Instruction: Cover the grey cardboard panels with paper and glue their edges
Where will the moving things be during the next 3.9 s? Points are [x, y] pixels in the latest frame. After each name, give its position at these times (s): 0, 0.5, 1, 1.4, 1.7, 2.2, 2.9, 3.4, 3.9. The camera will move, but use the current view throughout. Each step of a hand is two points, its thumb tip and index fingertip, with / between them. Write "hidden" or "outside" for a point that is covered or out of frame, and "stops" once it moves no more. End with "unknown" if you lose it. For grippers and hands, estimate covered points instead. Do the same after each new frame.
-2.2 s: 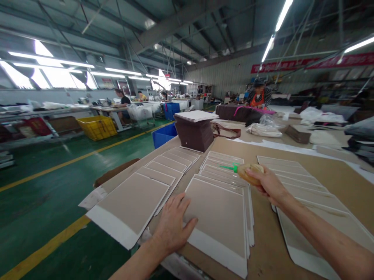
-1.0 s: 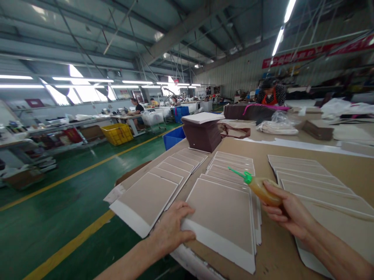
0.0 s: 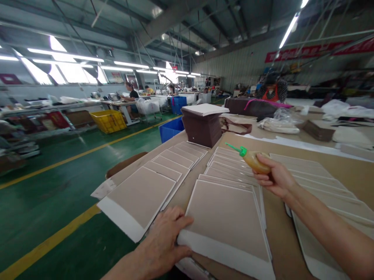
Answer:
glue bottle with green nozzle: [257, 162] [272, 169] [276, 172] [277, 174] [273, 185] [273, 187] [272, 185] [264, 168] [220, 152]
grey cardboard panel on white paper: [226, 221] [224, 223] [220, 222] [216, 222] [216, 224] [211, 223] [208, 223] [216, 201] [216, 201]
left hand: [186, 255]/[195, 227] [266, 225]/[258, 198] [266, 228]/[261, 199] [265, 232]/[263, 199] [265, 227]/[259, 199] [263, 227]/[264, 204] [267, 244]/[266, 229] [156, 190]/[162, 189] [150, 167]/[153, 165]
right hand: [255, 156]/[254, 163] [271, 162]/[269, 169] [276, 165]/[274, 173] [276, 168]/[274, 176] [274, 181]/[269, 183] [275, 181]/[271, 182] [274, 182]/[271, 183] [263, 165]/[258, 164] [217, 148]/[221, 152]

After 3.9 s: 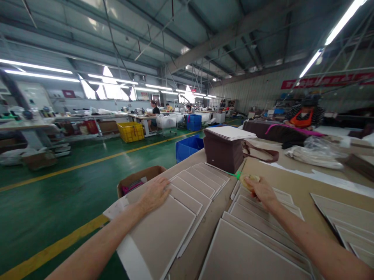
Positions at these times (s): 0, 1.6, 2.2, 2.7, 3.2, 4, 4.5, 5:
glue bottle with green nozzle: [249, 182] [228, 169] [215, 163] [222, 162] [244, 182] [222, 170] [209, 163] hidden
right hand: [245, 177]/[249, 182] [224, 167]/[230, 168] [213, 162]/[218, 163] [221, 162]/[226, 165] [240, 178]/[246, 183] [217, 169]/[225, 168] [206, 162]/[212, 162] unknown

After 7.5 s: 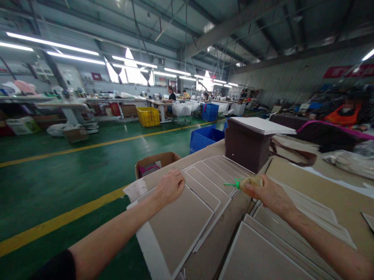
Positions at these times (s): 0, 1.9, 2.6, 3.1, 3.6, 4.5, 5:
glue bottle with green nozzle: [251, 184] [254, 200] [213, 170] [228, 185] [250, 207] [199, 171] hidden
left hand: [184, 181]/[182, 184] [176, 205]/[180, 202] [175, 206]/[179, 204] [174, 206]/[177, 205] [174, 206]/[178, 206] [174, 207]/[177, 207] [172, 206]/[174, 207]
right hand: [247, 183]/[254, 185] [250, 197]/[257, 200] [209, 170]/[217, 169] unknown

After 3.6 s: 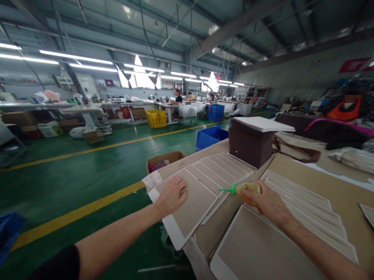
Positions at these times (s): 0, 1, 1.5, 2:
glue bottle with green nozzle: [248, 191] [205, 164] hidden hidden
left hand: [185, 191]/[188, 191] [185, 192]/[187, 191] [183, 190]/[185, 191] [185, 217]/[188, 211]
right hand: [243, 189]/[249, 191] [200, 164]/[208, 163] unknown

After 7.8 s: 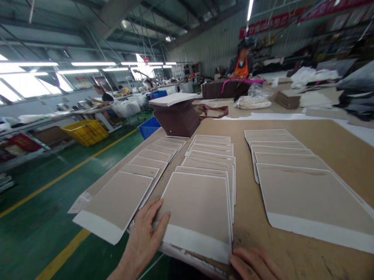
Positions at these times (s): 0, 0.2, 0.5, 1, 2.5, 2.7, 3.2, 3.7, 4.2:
grey cardboard panel on white paper: [196, 212] [196, 212] [196, 212] [196, 212] [192, 208] [190, 209] [177, 247] [188, 220] [193, 215]
left hand: [166, 214]/[163, 201] [166, 215]/[163, 201] [164, 217]/[162, 203] [168, 220]/[163, 201] [162, 221]/[157, 199] [158, 214]/[155, 198] [142, 240]/[144, 226] [164, 208]/[158, 194] [166, 205]/[164, 190]

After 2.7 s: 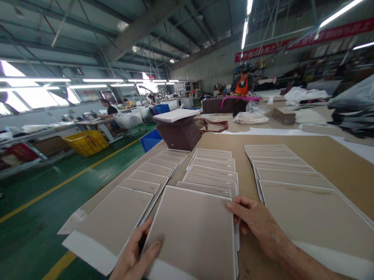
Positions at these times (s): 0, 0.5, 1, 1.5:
grey cardboard panel on white paper: [193, 233] outside [191, 246] [195, 239]
left hand: [158, 239]/[155, 219] [141, 271]/[143, 253] [164, 230]/[159, 213] [166, 227]/[165, 209]
right hand: [224, 204]/[231, 215] outside [225, 215]/[228, 210] [228, 210]/[227, 204]

